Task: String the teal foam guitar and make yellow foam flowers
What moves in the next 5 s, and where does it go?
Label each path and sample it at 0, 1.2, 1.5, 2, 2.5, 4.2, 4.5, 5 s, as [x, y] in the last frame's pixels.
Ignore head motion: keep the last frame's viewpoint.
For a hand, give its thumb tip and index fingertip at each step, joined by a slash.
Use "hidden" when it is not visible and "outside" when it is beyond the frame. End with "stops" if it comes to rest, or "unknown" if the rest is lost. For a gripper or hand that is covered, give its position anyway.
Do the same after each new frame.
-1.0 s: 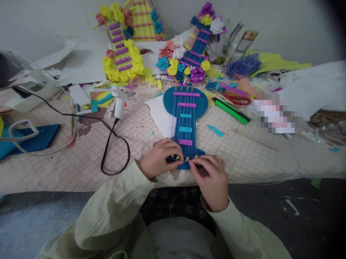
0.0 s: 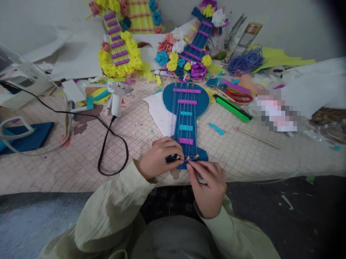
wooden skewer: [258, 138] [258, 138] [258, 138] [258, 138] [258, 138] [258, 138] [255, 134] [245, 144]
left hand: [184, 160]/[184, 161] [183, 162]/[184, 156] [182, 162]/[184, 154] [182, 162]/[184, 158] [185, 164]/[185, 163] [125, 209]/[137, 198] [162, 176]/[174, 168] [211, 142]/[212, 123]
right hand: [190, 168]/[187, 163] [188, 162]/[187, 161] [188, 162]/[187, 161] [188, 162]/[188, 161] [187, 165]/[187, 161] [232, 162]/[229, 168] [259, 140]/[256, 136] [254, 146]/[240, 149]

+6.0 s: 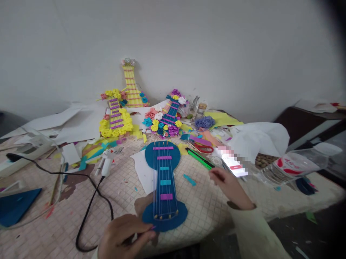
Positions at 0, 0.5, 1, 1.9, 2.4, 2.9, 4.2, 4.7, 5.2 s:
teal foam guitar: [165, 177] [165, 177] [165, 178] [181, 189] [166, 180] [171, 162] [170, 173] [166, 177] [164, 178]
wooden skewer: [225, 167] [228, 167] [235, 181] stops
right hand: [210, 173]/[209, 176] [226, 171]/[228, 169] [180, 258]/outside unknown

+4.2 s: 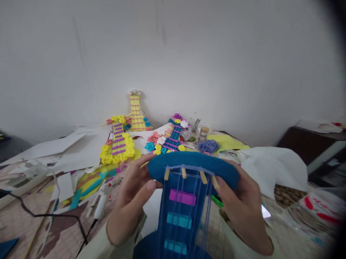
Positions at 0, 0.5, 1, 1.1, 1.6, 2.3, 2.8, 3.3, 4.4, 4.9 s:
teal foam guitar: [178, 223] [173, 232] [171, 234] [171, 234] [172, 233] [167, 217] [164, 209] [163, 204] [166, 207] [167, 194]
left hand: [151, 178]/[151, 157] [145, 183]/[144, 163] [145, 183]/[141, 162] [145, 183]/[141, 162] [144, 185]/[143, 163] [153, 151]/[155, 140] [163, 144]/[163, 144] [156, 178]/[156, 176] [155, 183]/[153, 179] [156, 184]/[157, 182]
right hand: [210, 175]/[209, 164] [224, 189]/[220, 166] [222, 188]/[217, 166] [223, 188]/[217, 166] [220, 185]/[212, 164] [193, 161]/[186, 147] [182, 150]/[179, 143] [177, 170]/[175, 163] [176, 194]/[174, 191] [181, 185]/[177, 186]

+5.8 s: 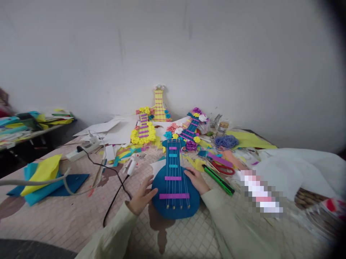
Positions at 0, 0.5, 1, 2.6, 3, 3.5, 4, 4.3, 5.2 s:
teal foam guitar: [174, 176] [172, 180] [172, 181] [172, 180] [172, 180] [185, 190] [202, 195] [201, 189] hidden
white paper sheet: [157, 168] [157, 168] [157, 168] [157, 168] [157, 168] [157, 168] [157, 168] [164, 179] [140, 161]
left hand: [158, 189]/[154, 177] [158, 196]/[155, 184] [152, 193]/[154, 184] [155, 195]/[156, 188] [152, 194]/[148, 182] [155, 206]/[157, 188] [151, 196]/[157, 208] [165, 206]/[163, 187] [111, 194]/[116, 187]
right hand: [184, 170]/[182, 170] [181, 176]/[179, 173] [190, 178]/[190, 172] [252, 245]/[256, 247] [194, 205]/[196, 196] [215, 210]/[214, 207] [230, 218]/[228, 210] [227, 208]/[227, 204] unknown

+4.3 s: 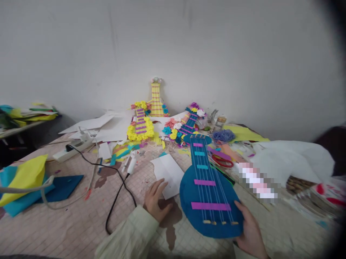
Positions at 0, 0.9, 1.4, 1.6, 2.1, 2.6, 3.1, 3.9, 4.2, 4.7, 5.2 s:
teal foam guitar: [204, 182] hidden hidden hidden [183, 173] [177, 170] [177, 170] [177, 172] [175, 158] [172, 148] [172, 148]
white paper sheet: [168, 175] [146, 158] [109, 122] [113, 122] [115, 128] stops
yellow foam strip: hidden hidden hidden hidden [194, 157] [194, 157] [194, 157] [194, 157] [194, 157] [198, 158] [202, 152]
left hand: [169, 203]/[167, 183] [119, 198]/[125, 190] [101, 132]/[103, 130] [115, 126]/[115, 125] [152, 200]/[159, 191] [163, 159]/[162, 157] [159, 148]/[158, 143] [166, 168]/[166, 161] [164, 156]/[162, 153] [165, 143]/[162, 143] [163, 147]/[162, 143]

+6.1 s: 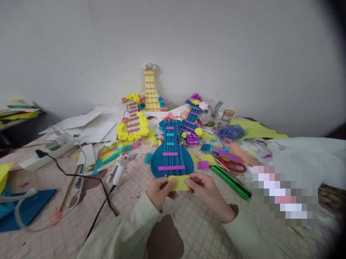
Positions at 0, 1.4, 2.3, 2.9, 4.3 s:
yellow foam strip: [179, 183] [194, 171] [185, 185] [180, 187] [182, 188]
left hand: [179, 180]/[179, 186] [175, 182]/[176, 181] [181, 195]/[181, 190] [184, 193]/[177, 179] [183, 192]/[183, 189]
right hand: [186, 180]/[185, 182] [201, 173]/[200, 173] [193, 188]/[192, 186] [188, 190]/[190, 182] [189, 186]/[190, 181]

